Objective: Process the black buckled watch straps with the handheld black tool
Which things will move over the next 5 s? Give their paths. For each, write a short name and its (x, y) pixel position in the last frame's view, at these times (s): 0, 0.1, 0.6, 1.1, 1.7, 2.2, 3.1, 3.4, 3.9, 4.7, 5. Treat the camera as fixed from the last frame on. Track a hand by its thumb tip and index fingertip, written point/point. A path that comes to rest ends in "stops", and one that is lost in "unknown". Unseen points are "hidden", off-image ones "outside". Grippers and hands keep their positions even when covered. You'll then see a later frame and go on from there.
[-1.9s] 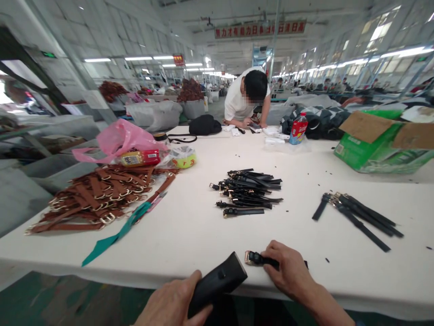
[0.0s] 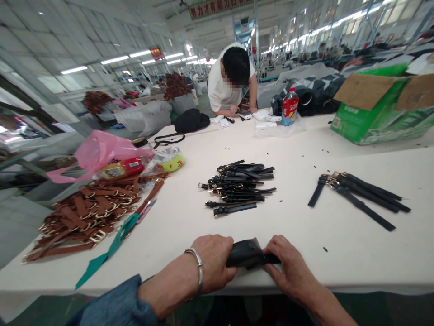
black handheld trimmer: (239, 254) (233, 255) (230, 255) (224, 261) (217, 262) (218, 252) (218, 272) (199, 278) (193, 287) stops
black buckled strap: (273, 259) (271, 259) (269, 258) (267, 259) (266, 259) (262, 261) (261, 262) (256, 264) (257, 263) stops
left hand: (232, 269)/(227, 258) (228, 267)/(223, 258) (227, 268)/(221, 258) (216, 275)/(211, 265) (209, 277)/(205, 266) (212, 266)/(208, 259) (207, 291)/(205, 276) (189, 297)/(187, 287) (183, 309)/(182, 296) (181, 318)/(182, 303) (181, 314)/(182, 301)
right hand: (268, 265)/(264, 259) (268, 265)/(264, 260) (268, 265)/(263, 261) (268, 265)/(263, 261) (269, 266)/(263, 260) (263, 262)/(258, 261) (257, 264)/(253, 266) (251, 273)/(241, 264) (248, 267)/(242, 268) (246, 268)/(242, 274) (240, 268)/(243, 272)

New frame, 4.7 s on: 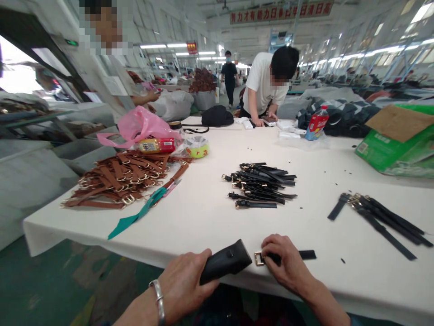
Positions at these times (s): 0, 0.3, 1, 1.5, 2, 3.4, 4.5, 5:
black handheld trimmer: (222, 264) (222, 261) (244, 259) (243, 258) (249, 256) (257, 256) (271, 243) (277, 244)
black buckled strap: (281, 257) (281, 257) (284, 257) (283, 254) (285, 253) (281, 253) (295, 255) (294, 255)
left hand: (213, 280)/(211, 270) (214, 277)/(211, 268) (233, 272)/(231, 261) (239, 269)/(236, 256) (240, 267)/(236, 255) (248, 267)/(243, 255) (267, 252)/(257, 241) (274, 252)/(262, 241)
right hand: (268, 257)/(264, 261) (262, 256)/(264, 260) (282, 262)/(273, 254) (282, 260)/(272, 251) (292, 261)/(282, 248) (287, 257)/(279, 250) (293, 256)/(286, 254) (293, 255)/(287, 255)

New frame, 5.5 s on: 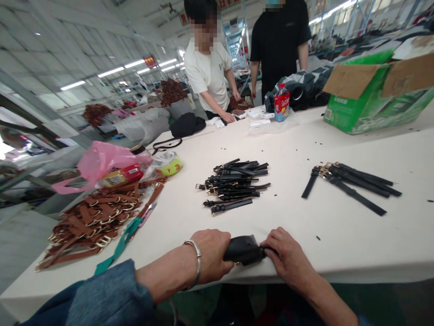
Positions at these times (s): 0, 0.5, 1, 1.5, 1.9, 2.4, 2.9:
black handheld trimmer: (237, 249) (237, 249) (232, 245) (226, 249) (214, 263) (208, 264) (216, 267)
black buckled strap: (267, 251) (266, 250) (263, 252) (259, 253) (258, 254) (255, 257) (252, 257)
left hand: (232, 262)/(226, 251) (231, 262)/(226, 253) (230, 255)/(223, 247) (223, 263)/(219, 254) (205, 276)/(203, 267) (200, 282)/(198, 273) (208, 286)/(207, 276)
right hand: (268, 250)/(261, 251) (269, 251)/(261, 252) (269, 250)/(261, 251) (268, 252)/(262, 252) (267, 252)/(260, 252) (269, 259)/(261, 254) (265, 261)/(260, 255)

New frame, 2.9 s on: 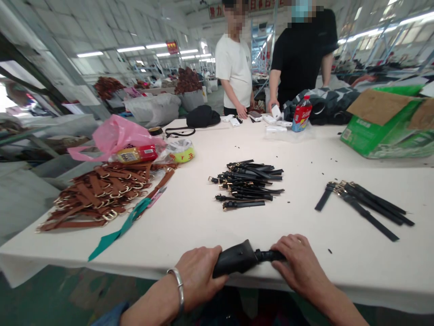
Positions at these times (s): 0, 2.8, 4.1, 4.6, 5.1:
black handheld trimmer: (231, 260) (217, 276) (233, 259) stops
black buckled strap: (273, 255) (371, 221) stops
black buckled strap: (244, 205) (266, 251) (272, 254) stops
left hand: (225, 276)/(221, 266) (206, 296)/(206, 282) (224, 270)/(219, 261) stops
right hand: (277, 263)/(272, 257) (256, 253)/(249, 246) (267, 257)/(256, 251) (265, 258)/(261, 253) (259, 259)/(250, 249)

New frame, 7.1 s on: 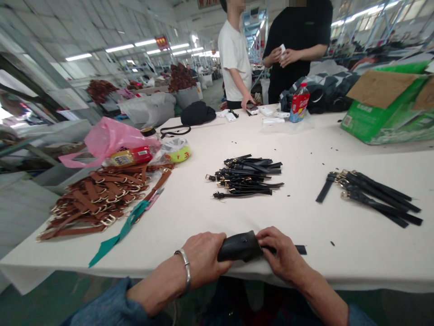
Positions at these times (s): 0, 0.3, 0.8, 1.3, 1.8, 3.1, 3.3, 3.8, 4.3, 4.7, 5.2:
black handheld trimmer: (235, 247) (228, 247) (234, 243) (234, 240) (226, 240) (224, 244) (232, 257) (242, 247) (251, 254) (238, 256) (243, 247)
left hand: (228, 260)/(224, 252) (221, 257)/(216, 248) (226, 254)/(222, 245) (228, 254)/(223, 243) (220, 253)/(216, 246) (216, 260)/(212, 252) (222, 271)/(218, 261) (234, 261)/(226, 252) (245, 270)/(238, 258) (230, 269)/(223, 258) (238, 260)/(230, 251)
right hand: (265, 251)/(257, 251) (266, 251)/(257, 249) (266, 251)/(258, 250) (267, 253)/(261, 249) (272, 256)/(266, 251) (274, 252)/(270, 258) (276, 258)/(270, 262) (279, 257)/(272, 249) (277, 252)/(270, 251) (280, 253)/(270, 250) (281, 253)/(273, 245)

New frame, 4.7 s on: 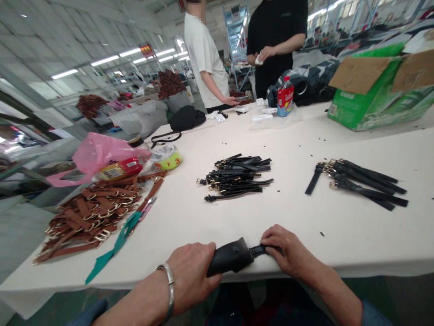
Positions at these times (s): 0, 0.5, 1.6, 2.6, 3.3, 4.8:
black handheld trimmer: (227, 259) (231, 249) (233, 250) (224, 239) (227, 252) (246, 251)
black buckled strap: (263, 248) (267, 246) (266, 247) (262, 253) (264, 245) (273, 243)
left hand: (218, 273)/(213, 263) (225, 263)/(219, 254) (225, 265)/(218, 258) (220, 253)/(214, 249) (220, 268)/(215, 260) (238, 265)/(230, 256)

